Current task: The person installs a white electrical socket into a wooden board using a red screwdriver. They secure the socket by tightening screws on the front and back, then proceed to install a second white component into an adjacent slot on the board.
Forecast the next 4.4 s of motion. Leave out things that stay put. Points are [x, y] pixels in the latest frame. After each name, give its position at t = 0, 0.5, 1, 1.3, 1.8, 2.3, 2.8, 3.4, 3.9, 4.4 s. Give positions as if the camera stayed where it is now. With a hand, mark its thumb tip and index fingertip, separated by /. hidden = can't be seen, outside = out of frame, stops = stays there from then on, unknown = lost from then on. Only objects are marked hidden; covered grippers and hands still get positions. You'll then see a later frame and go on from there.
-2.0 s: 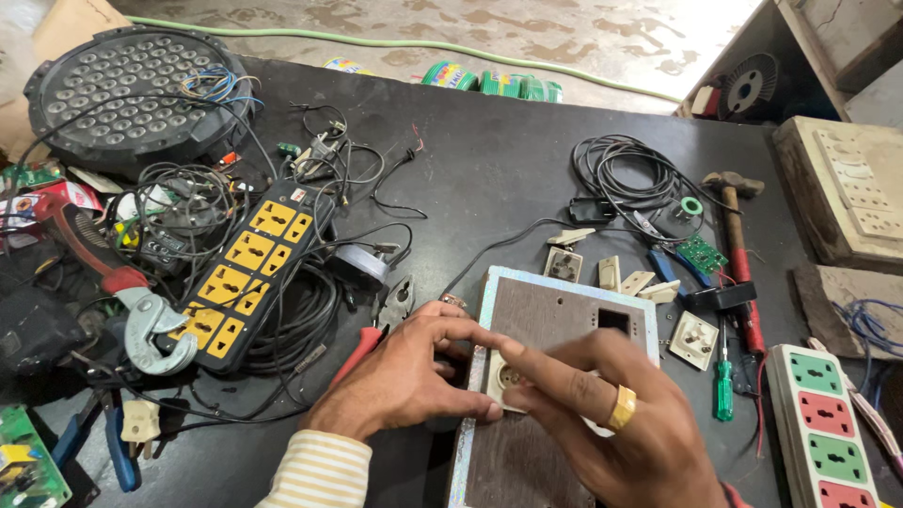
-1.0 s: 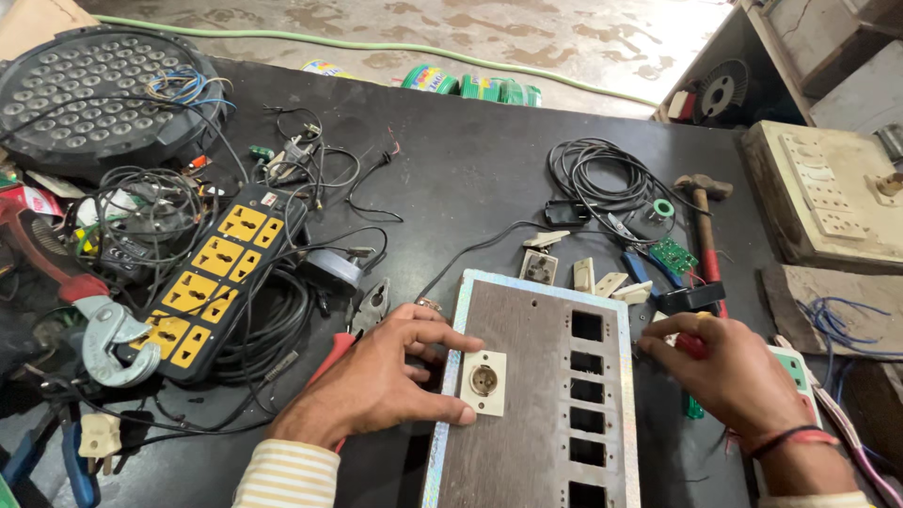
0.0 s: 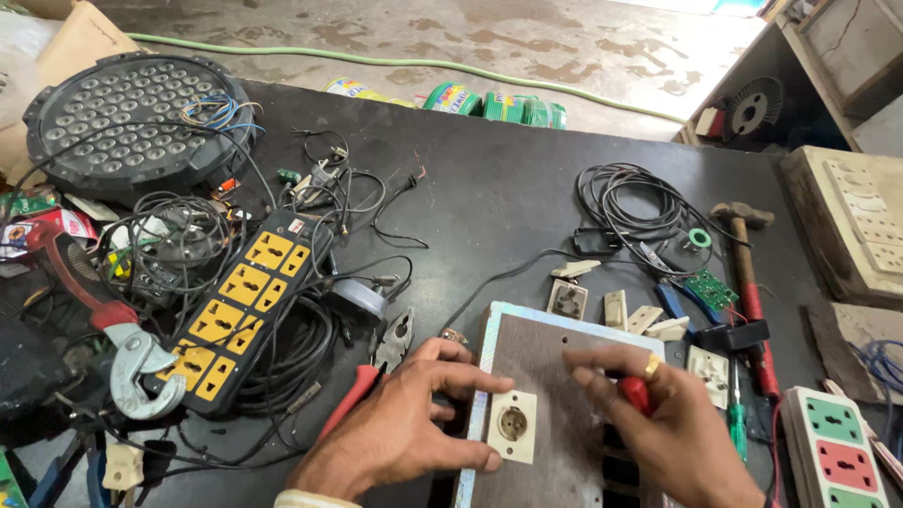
wooden switchboard box: [564, 421] [580, 411] [579, 402] [581, 396] [571, 386] [570, 392] [570, 399] [567, 404] [566, 407] [564, 411]
red screwdriver: [634, 395] [614, 425] [618, 428] [619, 419] [601, 413] [591, 413] [589, 410] [592, 410] [583, 413] [583, 414]
white socket with round opening: [512, 426] [518, 445] [517, 447] [521, 440] [517, 418] stops
right hand: [584, 382]/[571, 363] [559, 411]/[554, 394] [576, 423]/[571, 405] [568, 407]/[562, 392] [556, 412]/[537, 392] [550, 411]/[526, 385] [550, 412]/[527, 388] [549, 412]/[526, 388] [542, 416]/[527, 391] [541, 420]/[525, 392]

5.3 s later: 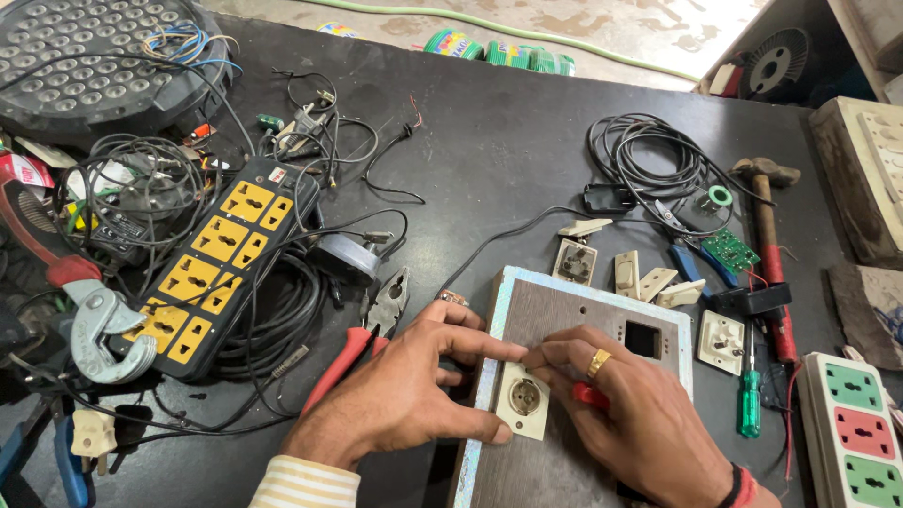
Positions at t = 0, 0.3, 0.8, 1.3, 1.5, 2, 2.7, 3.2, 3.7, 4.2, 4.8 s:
red screwdriver: [590, 397] [585, 391] [593, 386] [602, 375] [692, 348] [575, 331] [564, 330] [565, 333] [564, 337] [547, 351] [556, 347]
right hand: [547, 383]/[533, 357] [543, 379]/[534, 353] [538, 371]/[532, 354] [550, 367]/[556, 336] [712, 305]/[677, 264] [563, 328]/[585, 263] [564, 331]/[573, 265] [567, 334]/[574, 269] [538, 351]/[556, 292] [546, 352]/[545, 296] [561, 349]/[563, 286]

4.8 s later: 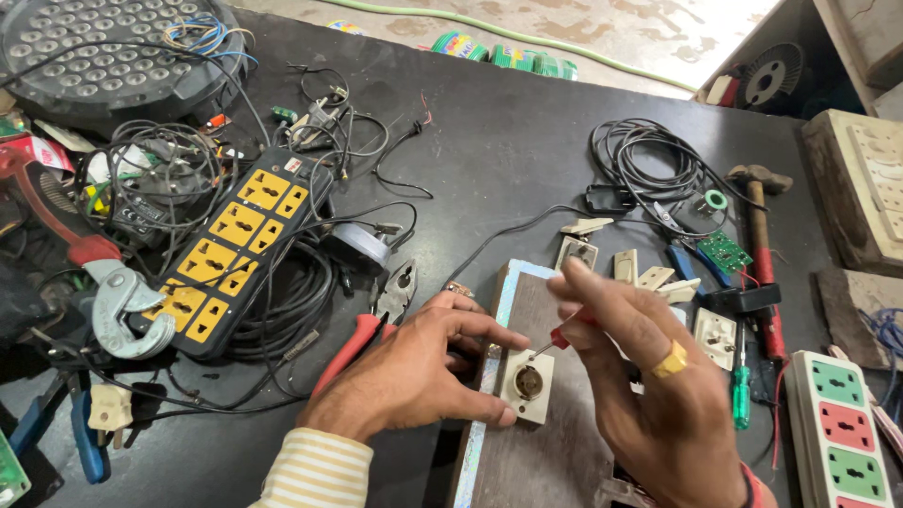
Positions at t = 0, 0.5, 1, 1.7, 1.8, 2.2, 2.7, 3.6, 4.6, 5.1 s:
wooden switchboard box: [578, 395] [579, 396] [582, 396] [584, 394] [580, 395] [579, 396] [578, 397] [596, 373] [507, 382] [544, 394]
red screwdriver: [567, 332] [595, 323] [589, 335] [616, 327] [651, 333] [780, 344] hidden hidden [745, 397] [745, 397]
white socket with round opening: [528, 384] [528, 383] [529, 384] [532, 384] [529, 385] [527, 384] [528, 385] [528, 364] [477, 326] [508, 363]
left hand: [508, 427]/[523, 351] [508, 424]/[527, 348] [505, 429]/[525, 350] [510, 428]/[528, 347] [508, 427]/[529, 346] [509, 427]/[520, 347] [524, 368]/[471, 312] [534, 327]/[515, 253] [427, 289]/[469, 324] [501, 343]/[518, 350]
right hand: [571, 334]/[576, 273] [563, 324]/[585, 260] [576, 323]/[598, 266] [582, 324]/[612, 278] [679, 292]/[697, 258] [742, 316]/[764, 314] [634, 333]/[684, 313] [683, 300]/[738, 265] [624, 429]/[656, 391] [709, 340]/[712, 327]

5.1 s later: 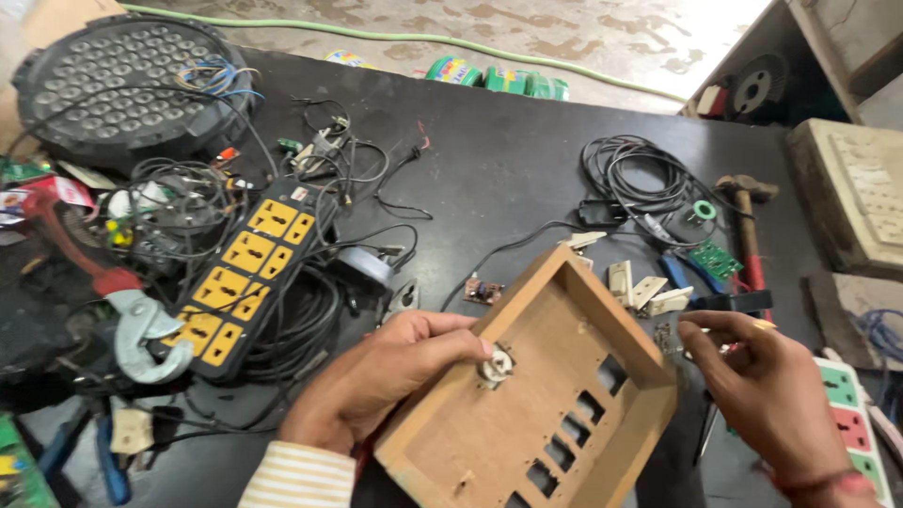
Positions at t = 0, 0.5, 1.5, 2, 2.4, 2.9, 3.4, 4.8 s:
white socket with round opening: [495, 367] [475, 365] [484, 370] stops
left hand: [487, 348]/[505, 354] [480, 320]/[481, 351] [489, 316]/[481, 339] [490, 321]/[477, 339] stops
right hand: [689, 337]/[692, 326] [676, 352]/[670, 333] [697, 319]/[702, 321] [517, 362]/[510, 361] [506, 354]/[512, 356] [509, 359]/[511, 356] [511, 358]/[514, 351] [529, 368]/[518, 346]

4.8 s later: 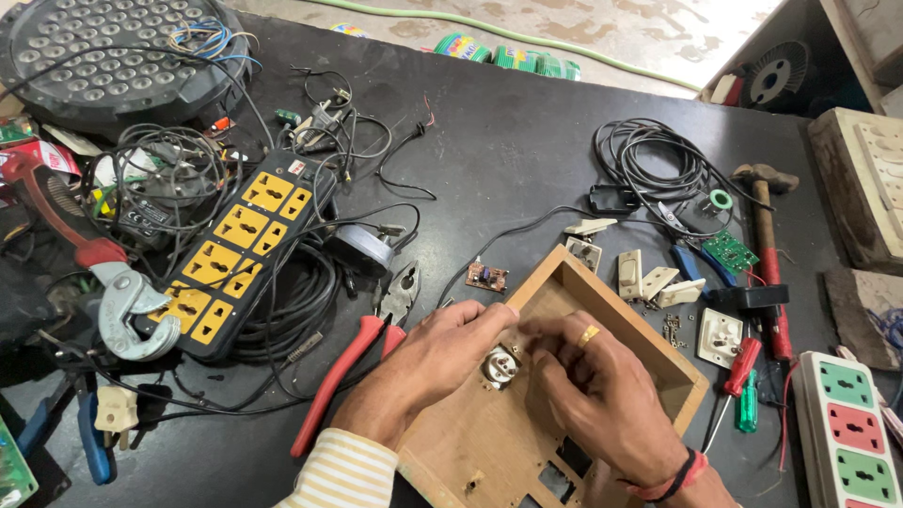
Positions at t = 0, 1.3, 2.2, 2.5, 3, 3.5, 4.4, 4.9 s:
right hand: [547, 363]/[535, 340] [700, 336]/[708, 328] [704, 346]/[704, 338] [546, 406]/[539, 384] [508, 415]/[491, 374] [497, 411]/[486, 370] [496, 406]/[488, 373] [499, 428]/[499, 395]

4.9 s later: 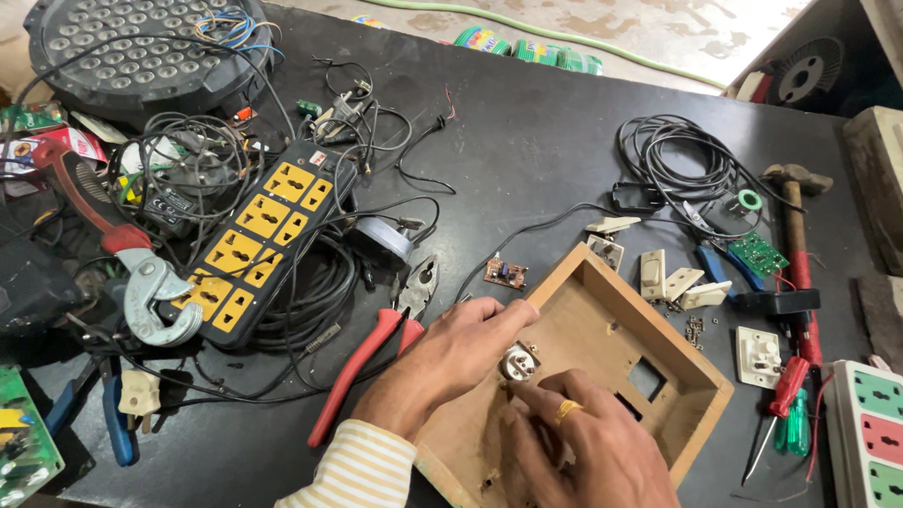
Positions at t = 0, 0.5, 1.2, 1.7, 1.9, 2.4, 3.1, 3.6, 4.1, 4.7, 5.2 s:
wooden switchboard box: [570, 388] [568, 387] [568, 389] [566, 389] [566, 389] [570, 390] [580, 372] [725, 297] [522, 336] [508, 337] [512, 345]
white socket with round opening: [519, 363] [516, 363] [516, 365] [515, 366] [514, 365] [519, 367] [523, 347] [609, 246] [537, 255] [531, 308] [529, 312]
left hand: [529, 310]/[503, 329] [526, 309]/[500, 326] [530, 312]/[502, 328] [526, 309]/[499, 327] [525, 307]/[499, 324] [528, 312]/[501, 328] [544, 338]/[545, 309] [580, 267]/[456, 162] [500, 285]/[520, 272] [486, 332]/[499, 316] [485, 343]/[482, 302]
right hand: [518, 426]/[518, 393] [521, 428]/[511, 398] [519, 425]/[512, 400] [515, 420]/[511, 398] [513, 422]/[509, 397] [516, 417]/[511, 392] [704, 313]/[714, 317] [887, 364]/[869, 350] [625, 490]/[626, 498] [650, 425]/[670, 412] [775, 377]/[814, 369]

